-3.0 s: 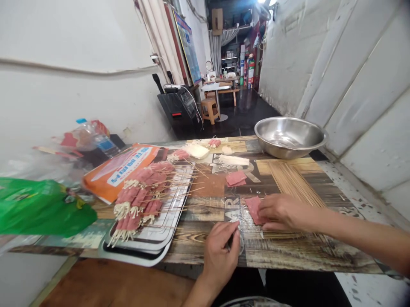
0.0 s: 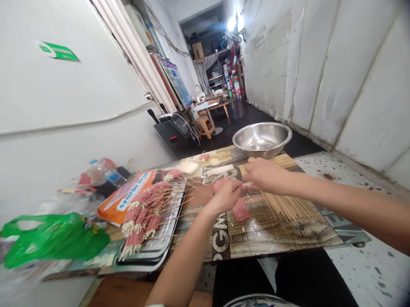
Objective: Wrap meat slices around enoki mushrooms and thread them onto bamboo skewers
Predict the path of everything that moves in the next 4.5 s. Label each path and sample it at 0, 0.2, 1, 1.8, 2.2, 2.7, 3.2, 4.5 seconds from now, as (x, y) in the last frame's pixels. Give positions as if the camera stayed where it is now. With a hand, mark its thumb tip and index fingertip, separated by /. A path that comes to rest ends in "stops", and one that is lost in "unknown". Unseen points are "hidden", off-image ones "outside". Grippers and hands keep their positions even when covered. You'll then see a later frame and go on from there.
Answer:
small enoki bundle: hidden hidden (229, 180) (231, 186) (232, 188) hidden hidden (241, 215)
left hand: (247, 186)/(248, 197) (244, 183)/(249, 191) (229, 185)/(232, 178) (232, 189)/(239, 179) (230, 189)/(233, 184) (229, 189)/(233, 182) (232, 197)/(231, 192) (240, 217)/(244, 218)
right hand: (249, 185)/(252, 184) (242, 185)/(251, 190) (227, 180)/(234, 183) (235, 190)/(240, 192) (235, 190)/(240, 196) (220, 185)/(227, 190) (229, 198)/(233, 198) (241, 215)/(241, 218)

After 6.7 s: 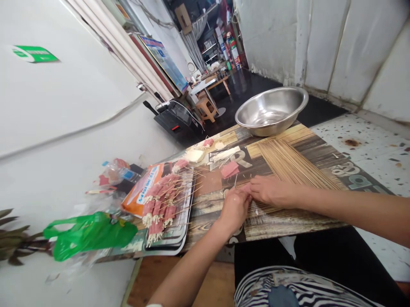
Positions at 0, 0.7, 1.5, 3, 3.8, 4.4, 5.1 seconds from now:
bamboo skewer: hidden hidden hidden hidden (291, 170) (299, 225) (297, 222)
left hand: (249, 196)/(251, 201) (249, 195)/(252, 197) (247, 191)/(248, 194) (247, 187)/(250, 184) (249, 185)/(253, 181) stops
right hand: (252, 197)/(252, 199) (251, 194)/(251, 195) (246, 193)/(249, 193) (292, 154)/(299, 156) (293, 172)/(294, 178) (284, 213)/(278, 211) (278, 207)/(278, 211)

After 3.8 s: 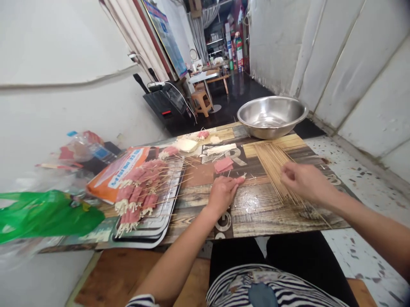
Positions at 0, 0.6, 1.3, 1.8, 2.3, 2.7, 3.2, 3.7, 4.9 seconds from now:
pink meat slice: (238, 181) (238, 180) (238, 180) (239, 179) (249, 168) (253, 159) (250, 162) stops
small enoki bundle: (243, 177) (244, 176) (243, 176) (243, 175) (251, 163) (250, 166) (247, 170) stops
bamboo skewer: (282, 174) (280, 226) (279, 223) (266, 209) (278, 177) (285, 151) hidden hidden hidden
large enoki cluster: (221, 149) (221, 149) (221, 149) (221, 149) (221, 149) (221, 149) (221, 149) (221, 149) (221, 135)
left hand: (239, 183)/(243, 180) (239, 182)/(243, 180) (240, 182)/(243, 181) (240, 182)/(244, 182) (247, 170)/(250, 169) (256, 166)/(253, 166) (222, 175)/(224, 173) (228, 176)/(232, 179) (235, 142)/(231, 145)
right hand: (283, 176)/(282, 182) (269, 213)/(263, 211) (264, 208)/(263, 212) (253, 192)/(254, 196) (272, 181)/(273, 182) (283, 153)/(285, 157) (239, 153)/(240, 155) (239, 145)/(239, 147) (232, 145)/(236, 147)

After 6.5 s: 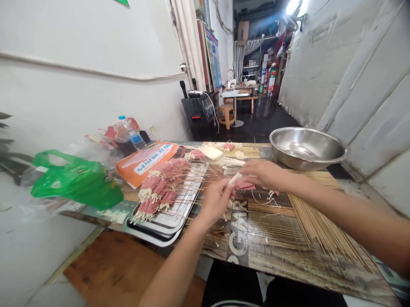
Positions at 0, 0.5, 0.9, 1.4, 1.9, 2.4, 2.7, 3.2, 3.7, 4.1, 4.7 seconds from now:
small enoki bundle: (234, 181) (218, 205) (219, 205) hidden hidden hidden (262, 216) (258, 215) (257, 231) stops
pink meat slice: (245, 182) (242, 182) (253, 222) (264, 235) (264, 235) (264, 235) (264, 235) (264, 235) (264, 235) (258, 226) (257, 226)
left hand: (236, 184)/(237, 193) (221, 193)/(224, 198) (226, 197)/(229, 201) (267, 217)/(266, 228) (265, 217)/(268, 226) (262, 222)/(264, 224) (262, 210)/(268, 209) (257, 215)/(265, 215) (255, 234)/(260, 234) (259, 249)/(256, 239) (253, 233)/(257, 232)
right hand: (243, 182)/(245, 183) (244, 170)/(249, 177) (271, 231)/(260, 226) (274, 219)/(262, 214) (271, 219)/(260, 216) (265, 218)/(262, 223) (261, 211)/(261, 218) (257, 212)/(257, 215) (262, 233)/(256, 236) (265, 243)/(257, 241) (254, 231)/(254, 235)

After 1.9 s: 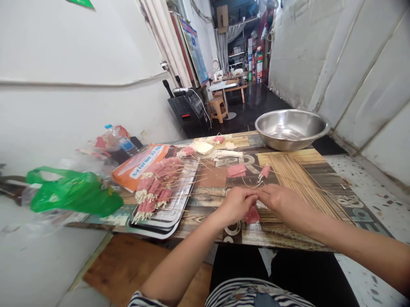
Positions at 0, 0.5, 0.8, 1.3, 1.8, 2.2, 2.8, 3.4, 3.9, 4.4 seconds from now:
small enoki bundle: hidden hidden (253, 198) (250, 198) (251, 212) (252, 216) (250, 213) hidden hidden hidden
pink meat slice: (252, 215) (252, 215) (252, 215) (252, 215) (252, 215) (247, 207) (247, 207) (248, 208) (249, 207) (247, 205)
left hand: (257, 199)/(260, 207) (254, 204)/(257, 205) (252, 193)/(259, 191) (249, 198)/(257, 197) (250, 215)/(254, 215) (255, 228)/(252, 220) (249, 215)/(252, 214) (246, 213)/(251, 215) (248, 220)/(250, 215) (248, 215)/(251, 215)
right hand: (262, 200)/(253, 199) (257, 200)/(255, 205) (251, 194)/(252, 200) (247, 195)/(249, 198) (255, 213)/(250, 217) (259, 222)/(253, 222) (249, 213)/(250, 217) (249, 213)/(249, 215) (250, 210)/(249, 214) (248, 216)/(244, 218)

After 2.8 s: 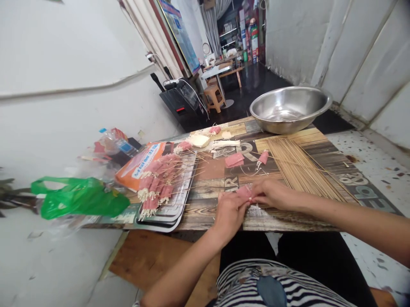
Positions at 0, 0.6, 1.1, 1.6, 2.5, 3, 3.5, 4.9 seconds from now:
pink meat slice: (245, 195) (247, 196) (247, 195) (245, 194) (243, 197) (242, 194) (238, 191) hidden
left hand: (250, 202)/(254, 201) (248, 201)/(253, 202) (249, 208)/(251, 202) (249, 202)/(252, 202) (244, 199)/(243, 202) (242, 201)/(242, 206) (248, 202)/(245, 203) (237, 192)/(238, 193)
right hand: (250, 200)/(252, 204) (250, 200)/(251, 202) (251, 198)/(251, 201) (249, 203)/(246, 205) (245, 198)/(250, 196) (250, 198)/(249, 204) (245, 201)/(255, 204) (240, 191)/(244, 192)

